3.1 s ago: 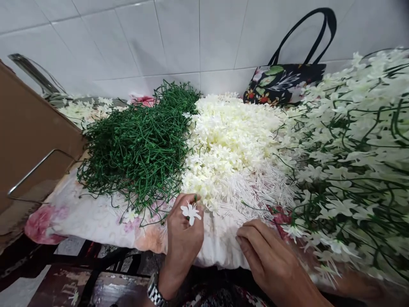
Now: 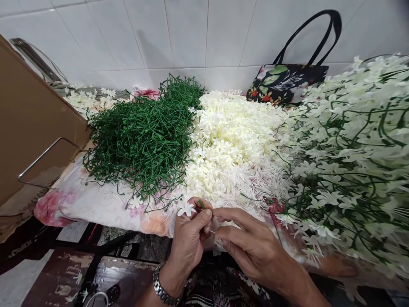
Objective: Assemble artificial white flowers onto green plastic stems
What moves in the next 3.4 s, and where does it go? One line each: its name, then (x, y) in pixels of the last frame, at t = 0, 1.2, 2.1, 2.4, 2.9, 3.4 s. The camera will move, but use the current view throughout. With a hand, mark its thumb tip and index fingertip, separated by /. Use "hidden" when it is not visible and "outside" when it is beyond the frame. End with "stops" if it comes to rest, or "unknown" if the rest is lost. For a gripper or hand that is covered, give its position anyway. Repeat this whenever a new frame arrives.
green stem with white flower: (190, 207) (186, 223) (190, 241) (193, 251) (192, 244) (187, 252)
small white floret with stamens: (214, 232) (213, 223) (217, 228) (216, 228) (216, 227) (205, 220)
left hand: (214, 207)/(206, 212) (208, 223)/(208, 228) (210, 230)/(215, 237) (210, 231)/(214, 236) (209, 228)/(212, 234) (195, 227)/(201, 224)
right hand: (229, 233)/(215, 237) (224, 224)/(219, 226) (226, 232)/(220, 231) (228, 233)/(221, 232) (227, 233)/(220, 233) (225, 218)/(218, 216)

